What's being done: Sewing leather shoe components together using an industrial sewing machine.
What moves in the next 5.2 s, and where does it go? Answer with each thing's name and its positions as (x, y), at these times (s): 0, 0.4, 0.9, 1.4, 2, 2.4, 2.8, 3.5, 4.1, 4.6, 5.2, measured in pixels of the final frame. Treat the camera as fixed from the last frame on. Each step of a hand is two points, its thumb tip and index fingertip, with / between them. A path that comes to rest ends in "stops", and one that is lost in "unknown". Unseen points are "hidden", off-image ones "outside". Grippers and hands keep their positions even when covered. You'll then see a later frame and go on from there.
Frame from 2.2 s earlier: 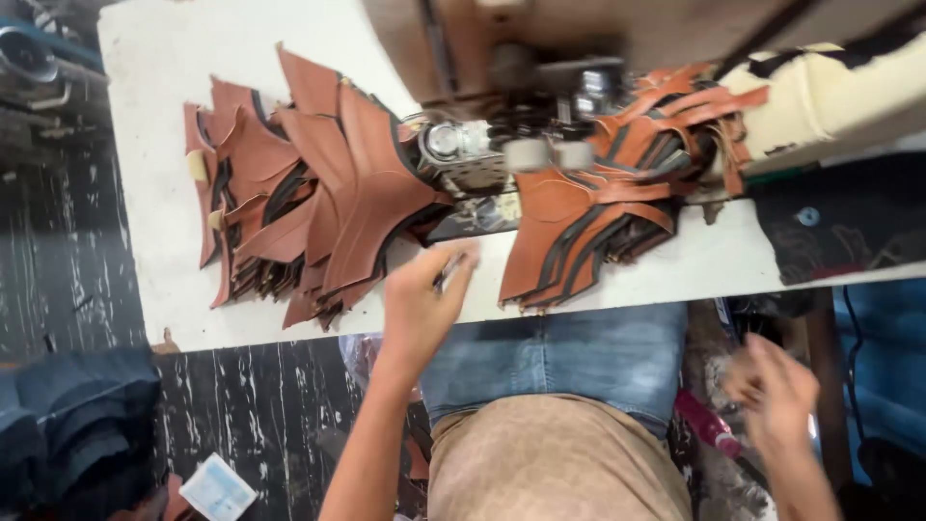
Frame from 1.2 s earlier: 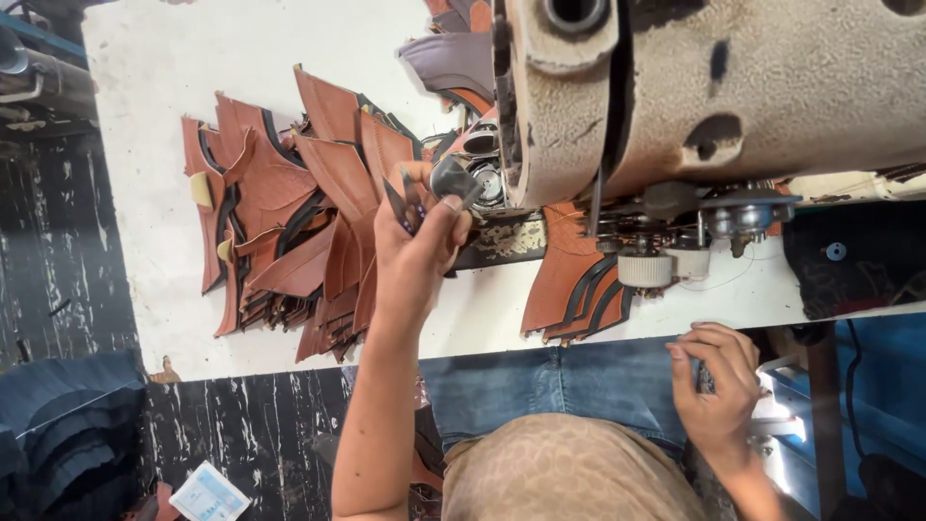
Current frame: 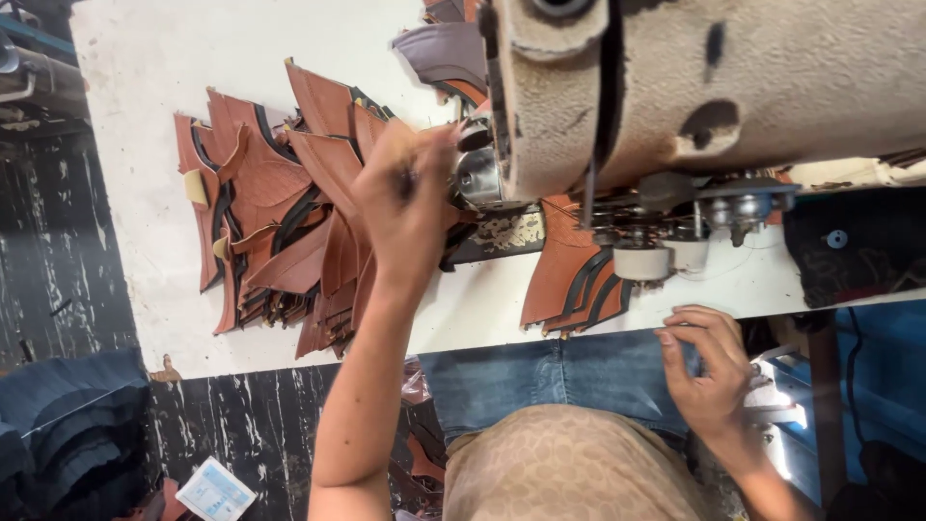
purple thread snips: (405, 182) (557, 331) (915, 245) (872, 242) (790, 252) stops
brown leather shoe upper with cream tab: hidden hidden hidden hidden (375, 213) (431, 269) (427, 263) (453, 194) (462, 210) (453, 217) (434, 189)
left hand: (410, 158)/(438, 180) (507, 280)/(538, 249) (456, 167)/(465, 137) (453, 78)/(452, 49) (358, 233)/(380, 244) (440, 290)/(439, 292) (417, 282)/(416, 279) (463, 207)/(456, 189) (461, 224)/(453, 214) (441, 244)/(401, 211) (519, 220)/(508, 202)
right hand: (662, 334)/(666, 333) (566, 345)/(553, 344) (910, 264)/(912, 245) (879, 288)/(875, 262) (481, 277)/(474, 240) (468, 282)/(455, 272) (467, 272)/(454, 247) (573, 222)/(575, 206) (602, 233)/(577, 200) (570, 244)/(551, 213) (679, 257)/(656, 217)

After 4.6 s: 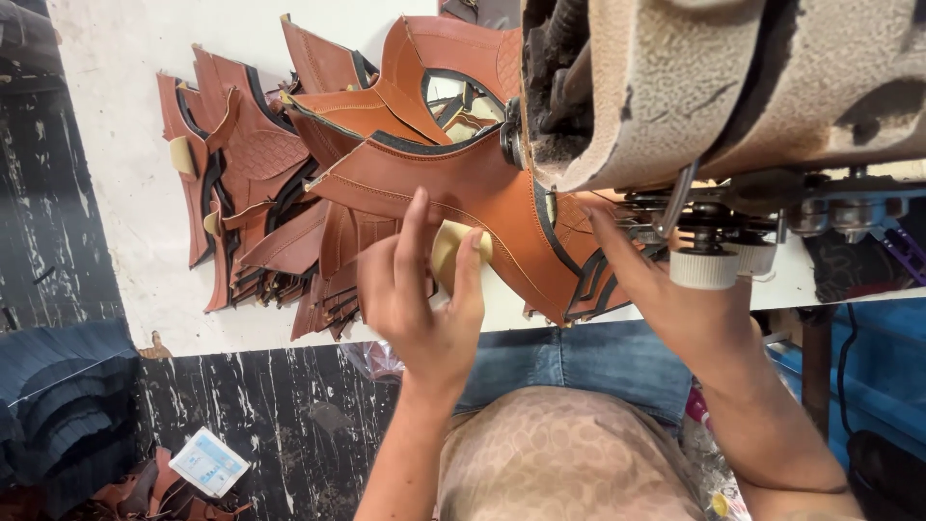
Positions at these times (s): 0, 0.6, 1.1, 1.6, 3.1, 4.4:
brown leather shoe upper with cream tab: (485, 195) (465, 163) (470, 158) (454, 154) (470, 184) (458, 149)
left hand: (473, 225)/(431, 187) (562, 201)/(553, 181) (560, 210)/(553, 199) (547, 201)/(538, 205) (521, 240)/(487, 186) (524, 277)/(455, 214)
right hand: (608, 230)/(591, 194) (764, 253)/(746, 207) (735, 167)/(726, 141) (863, 272)/(839, 242) (619, 219)/(628, 191) (632, 195)/(629, 177)

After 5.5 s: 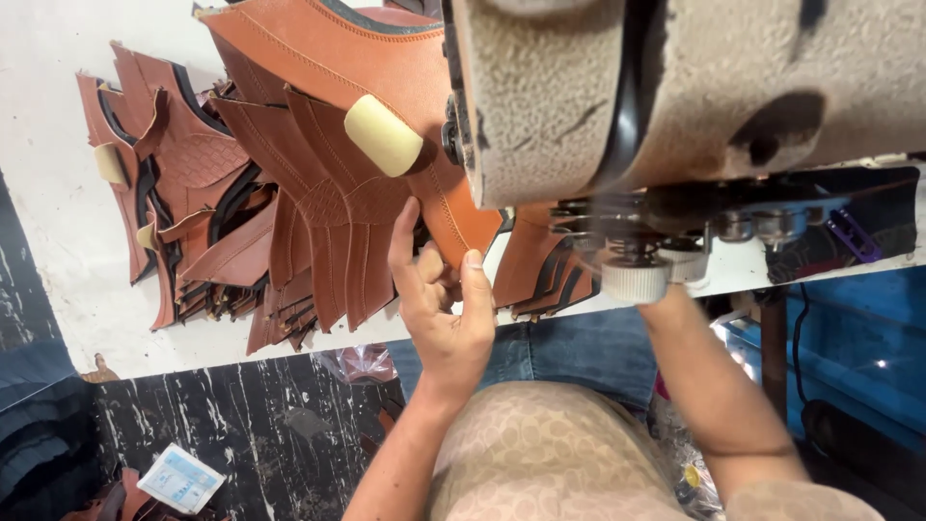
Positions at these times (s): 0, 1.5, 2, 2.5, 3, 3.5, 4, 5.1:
brown leather shoe upper with cream tab: (412, 94) (435, 84) (435, 84) hidden hidden hidden hidden hidden
brown leather shoe upper with cream tab: (532, 246) (508, 267) (488, 239) (472, 199) (462, 217) (419, 208) (405, 123) (414, 144)
left hand: (476, 258)/(407, 200) (529, 279)/(490, 222) (473, 225)/(441, 160) (480, 269)/(470, 266) (434, 208)/(421, 182) (424, 146)/(417, 104) (406, 140)/(400, 124) (469, 258)/(396, 207)
right hand: (594, 209)/(598, 184) (536, 277)/(559, 241) (567, 197)/(516, 179) (575, 188)/(517, 170) (562, 179)/(502, 170) (499, 224)/(494, 258) (570, 227)/(558, 200) (554, 215)/(511, 197)

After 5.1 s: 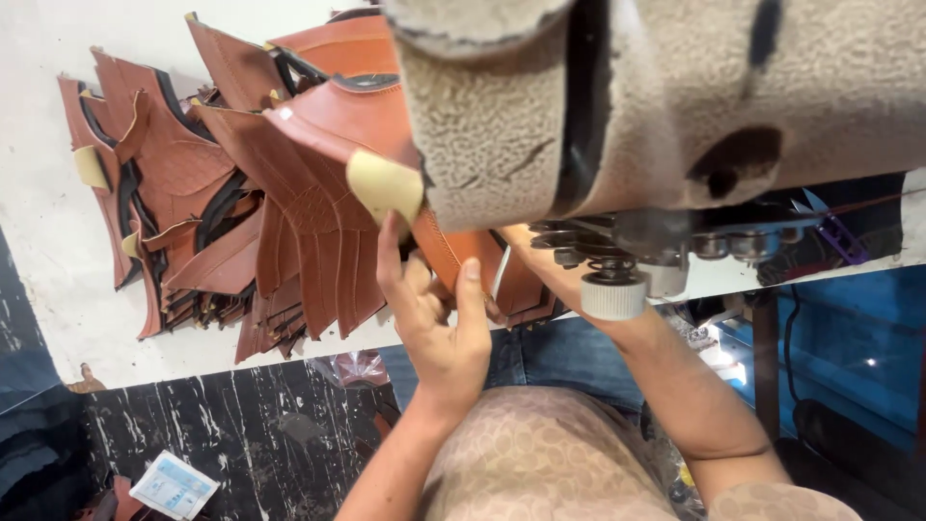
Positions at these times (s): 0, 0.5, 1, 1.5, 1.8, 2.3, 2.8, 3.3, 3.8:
brown leather shoe upper with cream tab: (398, 152) (408, 165) (376, 56) stops
brown leather shoe upper with cream tab: (521, 287) (521, 287) (489, 274) (478, 255) (446, 211) (455, 228) (415, 213) (390, 139) (418, 199)
left hand: (461, 265)/(384, 214) (440, 223)/(382, 161) (442, 242)/(398, 195) (443, 210)/(424, 155) (465, 227)/(441, 211) (436, 259)/(426, 235) (404, 161)/(403, 140) (382, 143)/(380, 126) (435, 232)/(423, 219)
right hand: (548, 216)/(503, 199) (567, 229)/(570, 221) (519, 272)/(530, 233) (572, 190)/(507, 164) (536, 220)/(509, 177) (569, 201)/(511, 185) (518, 238)/(512, 200) (567, 218)/(540, 194) (548, 233)/(550, 207)

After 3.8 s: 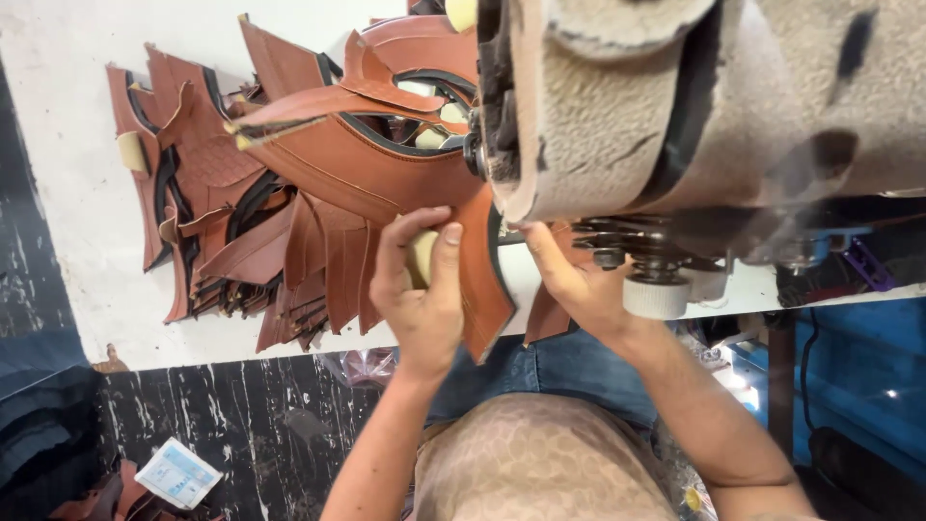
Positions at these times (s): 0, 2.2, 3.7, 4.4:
brown leather shoe upper with cream tab: (441, 195) (526, 234) stops
left hand: (454, 230)/(443, 216) (500, 342)/(503, 318) (497, 327)/(508, 312) (533, 314)/(499, 251)
right hand: (559, 240)/(563, 214) (899, 240)/(913, 221) (527, 349)/(520, 323) (579, 290)/(552, 275)

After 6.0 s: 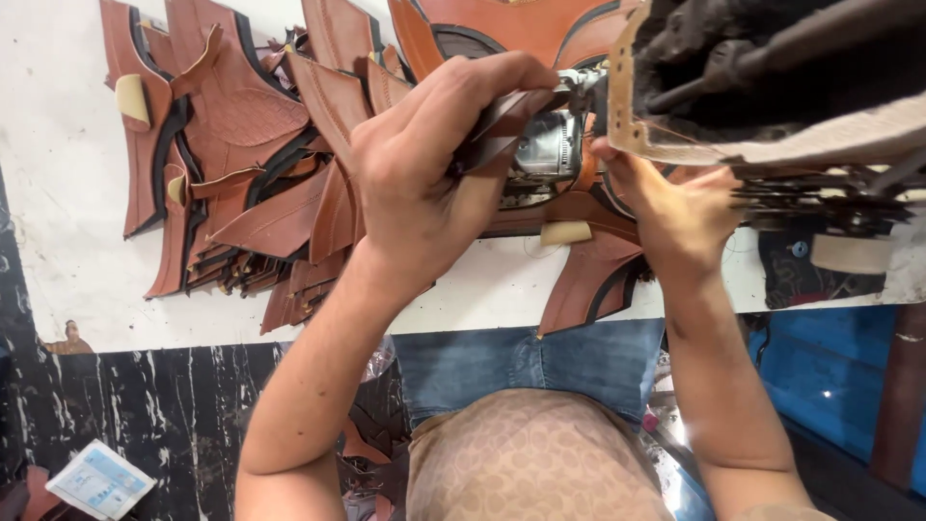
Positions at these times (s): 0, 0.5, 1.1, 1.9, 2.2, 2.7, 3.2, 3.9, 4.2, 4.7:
purple thread snips: (496, 140) (581, 150) (591, 129) (686, 138) (762, 136) (746, 154) (713, 161) (717, 163) (667, 172) (599, 315)
left hand: (499, 122)/(524, 70) (554, 143)/(570, 87) (482, 140)/(494, 66) (508, 131)/(498, 74) (496, 129)/(495, 92) (543, 139)/(520, 97) (539, 152)/(545, 121) (553, 156)/(541, 105) (519, 152)/(520, 133) (529, 234)/(527, 230)
right hand: (610, 148)/(623, 130) (598, 148)/(614, 127) (577, 146)/(606, 66) (606, 145)/(629, 98) (578, 147)/(606, 76) (574, 149)/(605, 89) (593, 182)/(635, 133) (542, 160)/(579, 111) (550, 158)/(578, 138) (584, 141)/(606, 107)

